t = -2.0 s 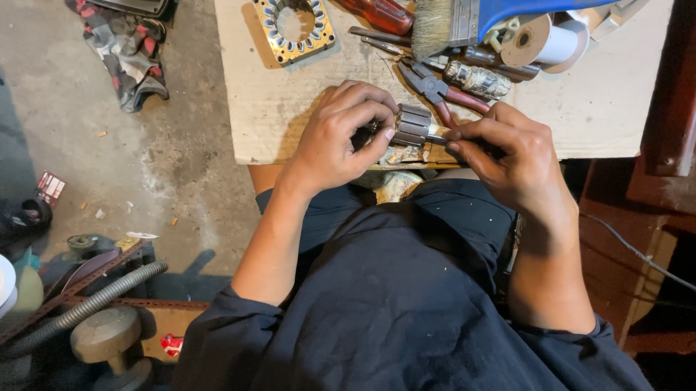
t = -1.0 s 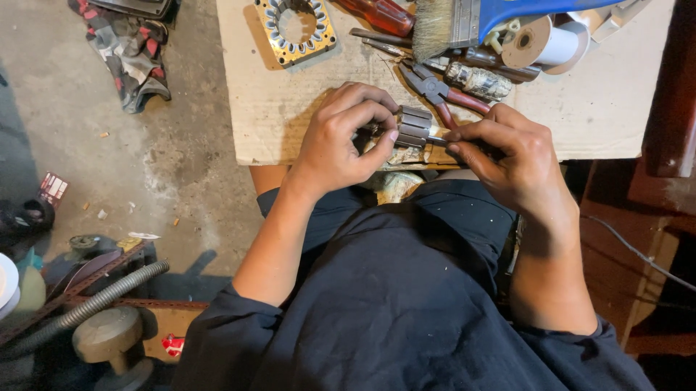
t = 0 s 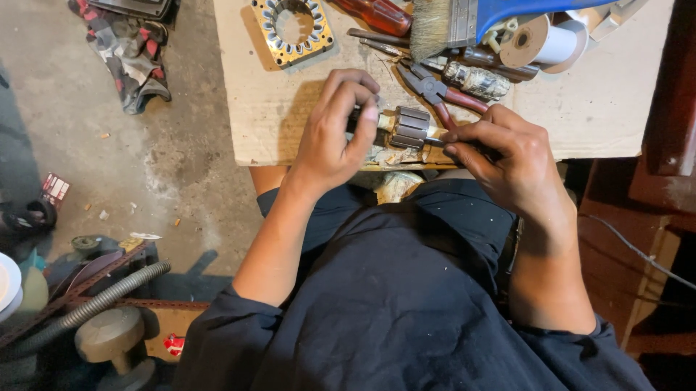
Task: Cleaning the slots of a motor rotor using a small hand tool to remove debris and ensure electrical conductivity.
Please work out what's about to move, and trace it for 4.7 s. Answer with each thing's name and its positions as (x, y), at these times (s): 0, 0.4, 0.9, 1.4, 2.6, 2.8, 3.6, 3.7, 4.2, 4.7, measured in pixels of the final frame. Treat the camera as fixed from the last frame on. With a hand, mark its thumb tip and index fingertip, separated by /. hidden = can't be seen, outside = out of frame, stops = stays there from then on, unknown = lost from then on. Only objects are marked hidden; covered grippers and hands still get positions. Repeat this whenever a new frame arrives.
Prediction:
slotted metal motor rotor: (410, 127) (410, 132) (409, 132) (393, 124) (385, 132) (375, 120) (397, 124) (400, 125) (409, 150) (447, 165)
thin metal pick tool: (437, 141) (442, 148) (427, 145) (488, 132) (444, 106) (422, 104) (404, 102) (404, 103) (407, 106) (422, 108)
left hand: (372, 108)/(371, 113) (413, 160)/(409, 108) (409, 153)/(410, 108) (408, 148)/(394, 101) (399, 157)/(377, 96) (395, 141)/(371, 86) (404, 141)/(387, 84) (407, 143)/(389, 88) (427, 179)/(404, 116) (455, 188)/(436, 141)
right hand: (447, 150)/(450, 133) (463, 162)/(455, 142) (445, 150)/(432, 140) (515, 136)/(510, 130) (455, 122)/(452, 92) (434, 126)/(427, 108) (427, 136)/(417, 122) (427, 136)/(419, 122) (425, 135)/(414, 117) (422, 144)/(426, 117)

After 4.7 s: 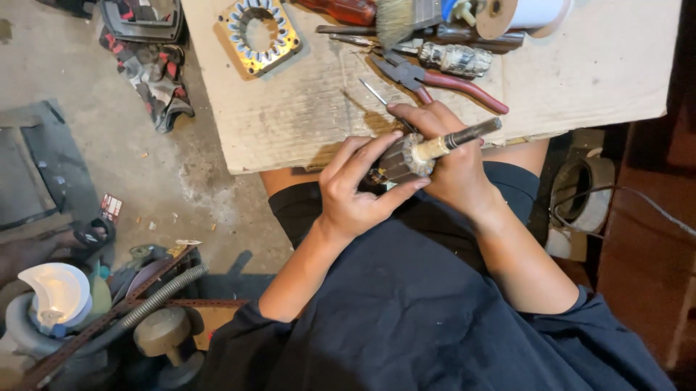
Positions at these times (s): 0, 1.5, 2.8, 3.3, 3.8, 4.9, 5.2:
slotted metal motor rotor: (411, 156) (396, 157) (391, 171) (392, 173) (388, 155) (373, 124) (373, 123)
thin metal pick tool: (382, 100) (375, 105) (373, 113) (376, 112) (373, 108) (423, 139) (412, 137)
left hand: (423, 179)/(395, 133) (413, 177)/(388, 133) (392, 197)/(381, 144) (397, 199)/(379, 147) (412, 178)/(379, 120) (379, 141)/(366, 102) (379, 140)/(368, 99)
right hand: (387, 137)/(387, 109) (379, 144)/(384, 113) (386, 148)/(379, 122) (386, 145)/(384, 121) (381, 185)/(384, 117) (451, 154)/(436, 135) (443, 153)/(423, 132)

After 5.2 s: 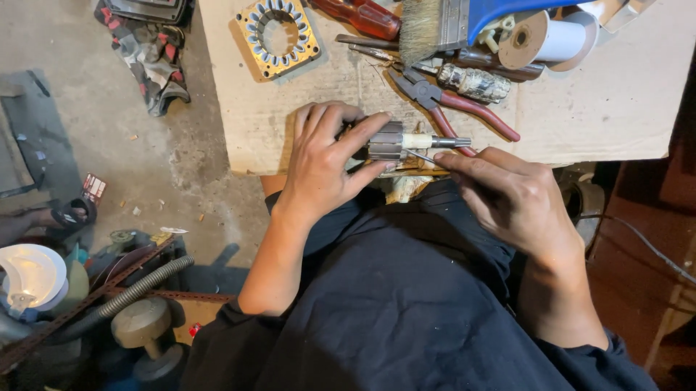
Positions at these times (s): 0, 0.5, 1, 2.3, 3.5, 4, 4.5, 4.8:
thin metal pick tool: (428, 160) (423, 151) (419, 148) (412, 152) (416, 153) (415, 153) (414, 152) (408, 155)
right hand: (458, 178)/(440, 156) (458, 168)/(435, 147) (447, 160)/(425, 161) (454, 163)/(420, 153) (462, 178)/(426, 158) (449, 168)/(425, 154) (446, 163)/(422, 155) (440, 169)/(416, 157)

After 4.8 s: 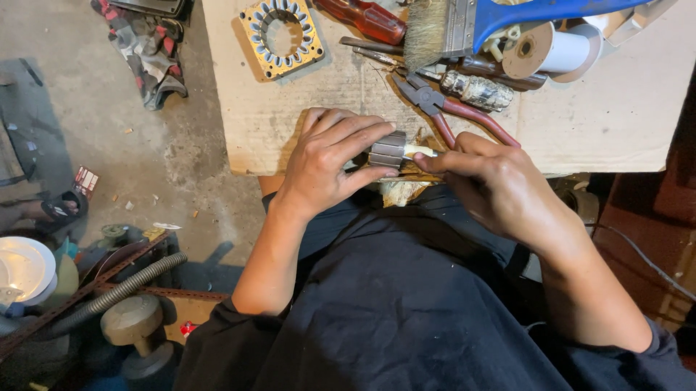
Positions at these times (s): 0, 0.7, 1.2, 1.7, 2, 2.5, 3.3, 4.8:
right hand: (442, 174)/(420, 161) (456, 180)/(430, 155) (446, 178)/(413, 154) (461, 179)/(422, 159) (451, 172)/(415, 157) (428, 166)/(405, 159) (453, 170)/(420, 155) (439, 175)/(410, 164)

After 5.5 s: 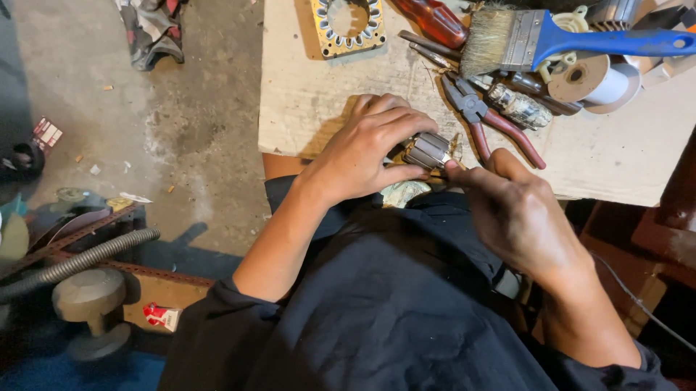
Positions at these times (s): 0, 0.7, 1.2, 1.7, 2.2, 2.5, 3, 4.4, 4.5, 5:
slotted metal motor rotor: (431, 150) (434, 148) (441, 142) (429, 149) (401, 150) (395, 147) (406, 145) (432, 146) stops
thin metal pick tool: (446, 166) (471, 168) (483, 171) (505, 181) (494, 179) (480, 181) (481, 180) (454, 151) (459, 152) (465, 162)
left hand: (428, 177)/(434, 133) (438, 173)/(437, 126) (452, 162)/(442, 123) (435, 162)/(432, 124) (397, 154)/(409, 135) (393, 153)/(404, 131) (406, 155)/(392, 107) (430, 118)/(426, 119) (431, 119)/(425, 120) (434, 120)/(430, 124)
right hand: (468, 185)/(447, 169) (495, 185)/(486, 170) (509, 195)/(496, 174) (519, 209)/(516, 187) (508, 204)/(507, 183) (495, 201)/(491, 183) (494, 199)/(493, 184) (490, 193)/(466, 154) (506, 184)/(468, 150) (492, 177)/(469, 161)

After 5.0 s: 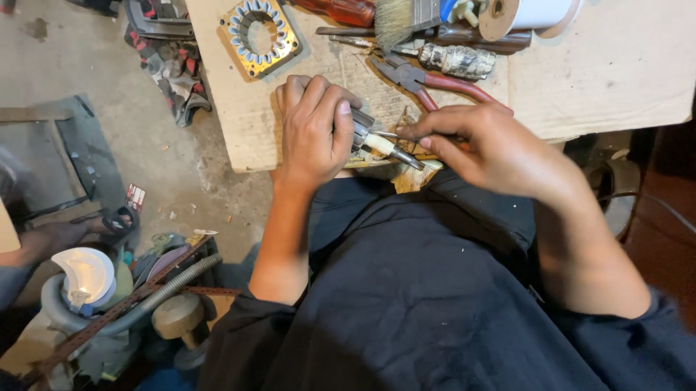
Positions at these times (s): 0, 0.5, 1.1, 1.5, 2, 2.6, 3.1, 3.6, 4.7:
thin metal pick tool: (391, 135) (395, 140) (381, 134) (382, 137) (383, 135) (382, 126) (380, 125) (385, 127) (387, 134)
right hand: (422, 143)/(399, 132) (431, 153)/(408, 139) (432, 155)/(389, 131) (427, 167)/(389, 134) (422, 160)/(390, 135) (426, 167)/(391, 125) (420, 177)/(388, 129) (424, 138)/(396, 130) (422, 151)/(391, 136)

